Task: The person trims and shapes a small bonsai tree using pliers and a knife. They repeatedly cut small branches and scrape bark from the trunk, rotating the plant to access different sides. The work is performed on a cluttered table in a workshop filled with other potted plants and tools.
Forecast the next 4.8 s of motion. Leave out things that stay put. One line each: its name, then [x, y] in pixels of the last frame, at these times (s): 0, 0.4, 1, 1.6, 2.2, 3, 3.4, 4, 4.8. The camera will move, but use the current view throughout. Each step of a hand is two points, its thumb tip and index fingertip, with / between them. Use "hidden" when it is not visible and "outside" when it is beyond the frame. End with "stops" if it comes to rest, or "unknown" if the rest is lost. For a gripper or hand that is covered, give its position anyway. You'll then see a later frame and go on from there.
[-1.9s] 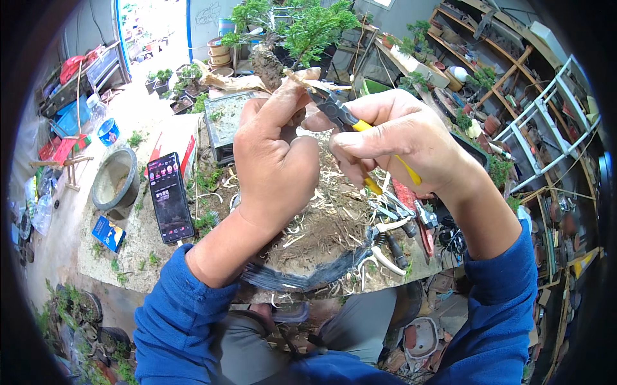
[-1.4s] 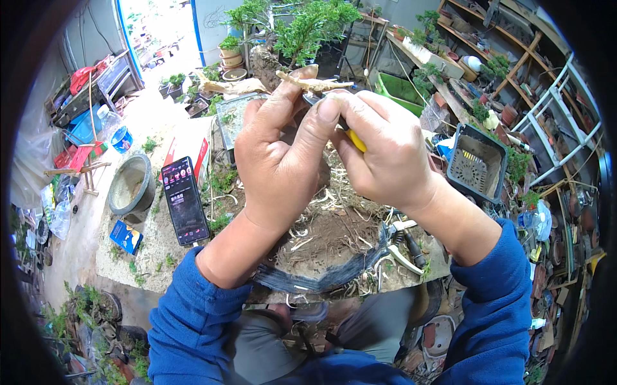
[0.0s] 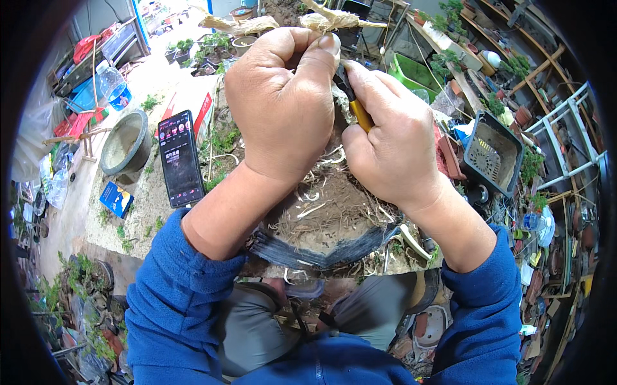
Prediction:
yellow-handled pliers: [354, 102] [351, 103] [346, 113] [399, 135] [409, 91] [418, 70] [421, 59] [434, 48] [402, 84]
bonsai tree with root ball: [308, 82] [307, 83] [308, 86] [312, 82] [310, 79] [320, 79] [320, 80] [317, 79] [305, 66]
left hand: [328, 42]/[326, 47] [325, 43]/[325, 46] [317, 55]/[318, 62] [344, 80]/[339, 76] [327, 64]/[318, 76] [332, 44]/[329, 57] [331, 45]/[332, 54] [328, 48]/[330, 57] [329, 55]/[330, 63]
right hand: [362, 121]/[348, 69] [360, 120]/[345, 67] [356, 128]/[335, 77] [405, 147]/[383, 101] [384, 104]/[368, 80] [399, 96]/[405, 92] [402, 89]/[394, 75] [447, 64]/[375, 46] [418, 90]/[351, 83]

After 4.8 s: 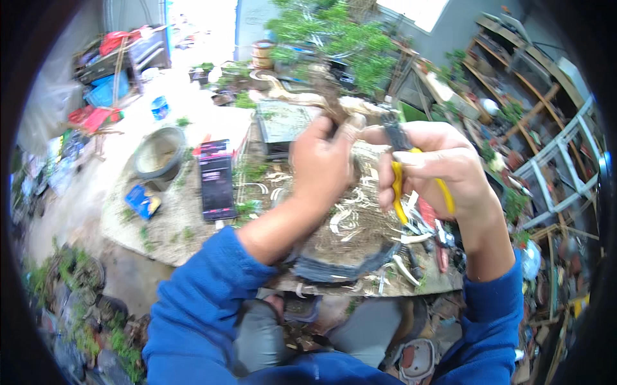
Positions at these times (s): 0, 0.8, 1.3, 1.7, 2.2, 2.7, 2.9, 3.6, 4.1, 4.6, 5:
bonsai tree with root ball: [337, 125] [345, 123] [346, 121] [345, 127] [350, 124] [364, 123] [366, 121] [369, 124] [370, 123] [376, 121] [371, 117]
left hand: [356, 121]/[355, 125] [374, 115]/[370, 107] [378, 113]/[371, 108] [382, 101]/[375, 101] [374, 87]/[366, 94] [389, 96]/[382, 102] [390, 98]/[384, 102] [390, 109]/[386, 108] [397, 115]/[389, 101] [406, 119]/[399, 112] [398, 113]/[392, 109]
right hand: [414, 159]/[373, 148] [388, 321]/[359, 290] [348, 338]/[334, 313] [355, 342]/[343, 315] [354, 349]/[342, 324] [345, 351]/[334, 328] [344, 352]/[332, 329] [340, 349]/[328, 331] [344, 354]/[331, 334] [340, 355]/[327, 332] [346, 361]/[328, 337]

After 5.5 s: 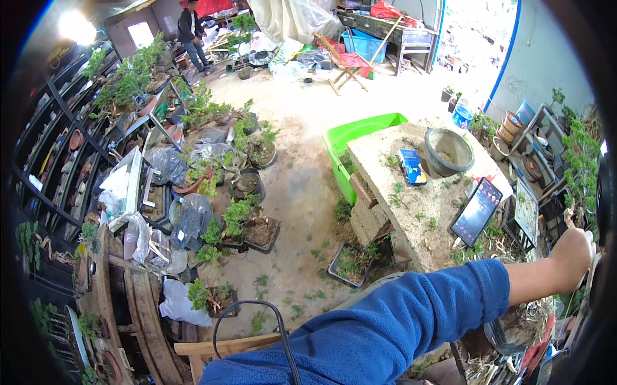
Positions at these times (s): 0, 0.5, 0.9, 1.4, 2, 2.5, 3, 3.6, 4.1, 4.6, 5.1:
yellow-handled pliers: hidden hidden hidden hidden [497, 372] [562, 286] [565, 277] [578, 296] [572, 283] [577, 283] [581, 288]
bonsai tree with root ball: [565, 260] [565, 250] [563, 257] [564, 259] [556, 254] [553, 254] [552, 251] [556, 261] [553, 261] [550, 257] [548, 257]
left hand: [576, 270]/[578, 263] [581, 250]/[576, 251] [580, 255]/[575, 257] [580, 259]/[575, 261] [575, 256]/[571, 252] [565, 241]/[572, 238] [559, 238]/[572, 233] [560, 237]/[572, 233] [557, 232]/[563, 223] [562, 256]/[558, 250] [555, 253]/[554, 246]
right hand: outside/[424, 378] outside/[422, 384] outside outside outside/[503, 350] [569, 287]/[566, 268] [573, 273]/[569, 256] [578, 297]/[574, 284] [566, 285]/[565, 269] [571, 285]/[573, 272] [574, 296]/[580, 280]

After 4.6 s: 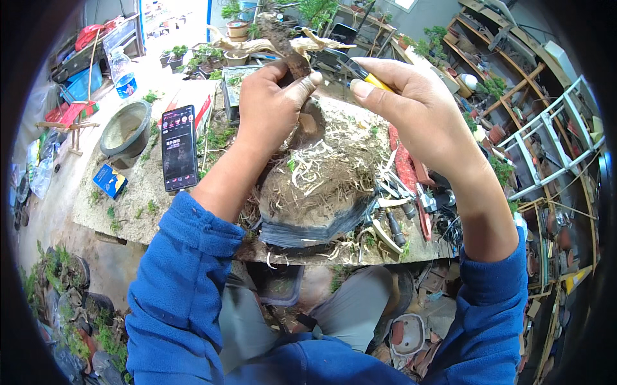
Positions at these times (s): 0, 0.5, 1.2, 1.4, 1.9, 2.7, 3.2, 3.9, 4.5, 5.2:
yellow-handled pliers: [366, 78] [381, 77] [374, 79] [377, 77] [389, 65] [386, 78] [366, 70] [350, 80] [336, 78] [334, 71]
bonsai tree with root ball: [303, 94] [296, 98] [289, 101] [288, 101] [288, 102] [296, 91] [292, 92] [286, 97] [277, 97] [272, 96]
left hand: [318, 78]/[310, 78] [300, 85]/[292, 81] [299, 86]/[294, 82] [299, 88]/[294, 84] [302, 89]/[295, 87] [306, 78]/[300, 73] [305, 83]/[299, 75] [298, 89]/[294, 82] [298, 91]/[292, 85] [295, 88]/[289, 85]
right hand: [354, 89]/[348, 75] [375, 94]/[370, 71] [364, 90]/[377, 80] [364, 84]/[387, 95] [381, 86]/[376, 84] [378, 92]/[363, 64] [362, 90]/[351, 75] [346, 94]/[344, 100] [325, 95]/[346, 96] [356, 84]/[350, 75]

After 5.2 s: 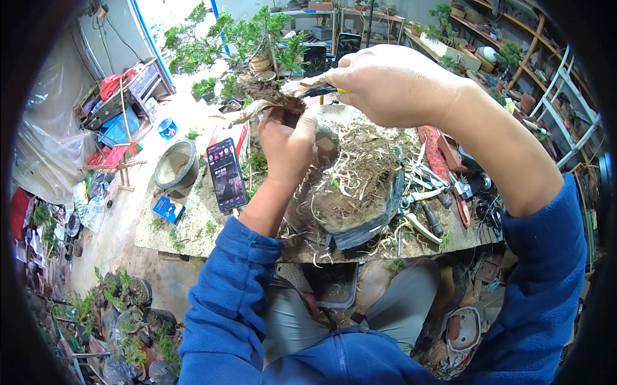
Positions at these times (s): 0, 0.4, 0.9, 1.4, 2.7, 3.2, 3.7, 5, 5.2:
yellow-handled pliers: [335, 90] [334, 88] [378, 100] [352, 103] [344, 103] [347, 96] [343, 102] [342, 110] [342, 110]
left hand: [310, 110]/[306, 108] [316, 107]/[313, 102] [316, 106]/[310, 92] [307, 110]/[300, 106] [314, 117]/[309, 117] [316, 120]/[313, 118] [316, 111]/[313, 109] [300, 93]/[301, 96] [304, 92]/[302, 98]
right hand: [356, 96]/[350, 89] [342, 92]/[332, 81] [373, 105]/[364, 84] [353, 112]/[339, 88] [352, 127]/[367, 121] [361, 103]/[355, 95] [341, 106]/[328, 89] [337, 115]/[329, 92] [337, 118]/[328, 94]

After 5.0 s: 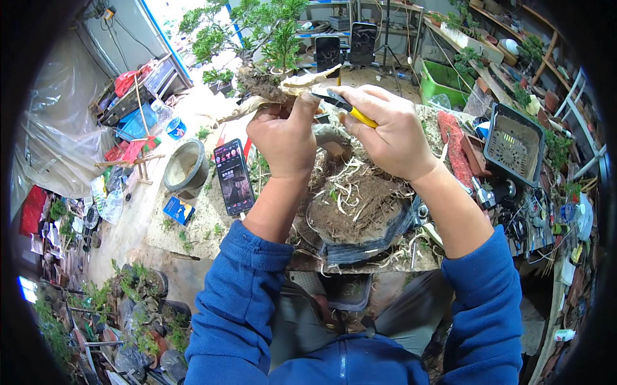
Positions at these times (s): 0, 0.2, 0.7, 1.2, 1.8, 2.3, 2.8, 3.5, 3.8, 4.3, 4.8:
yellow-handled pliers: [351, 111] [350, 111] [347, 114] [342, 110] [350, 111] [339, 111] [353, 131] [343, 112] [339, 112] [348, 94] [370, 104]
left hand: [304, 91]/[306, 95] [308, 90]/[307, 96] [305, 89]/[303, 88] [307, 87]/[306, 94] [311, 87]/[308, 89] [311, 87]/[307, 92] [317, 87]/[313, 102] [314, 93]/[310, 99] [314, 95]/[309, 100] [313, 92]/[310, 94] [318, 83]/[316, 91]
right hand: [345, 116]/[335, 90] [345, 120]/[334, 92] [346, 121]/[333, 92] [339, 124]/[331, 96] [347, 124]/[337, 95] [333, 124]/[325, 97] [343, 150]/[335, 123] [351, 122]/[331, 80] [342, 124]/[329, 83] [344, 102]/[341, 77] [371, 111]/[350, 78]

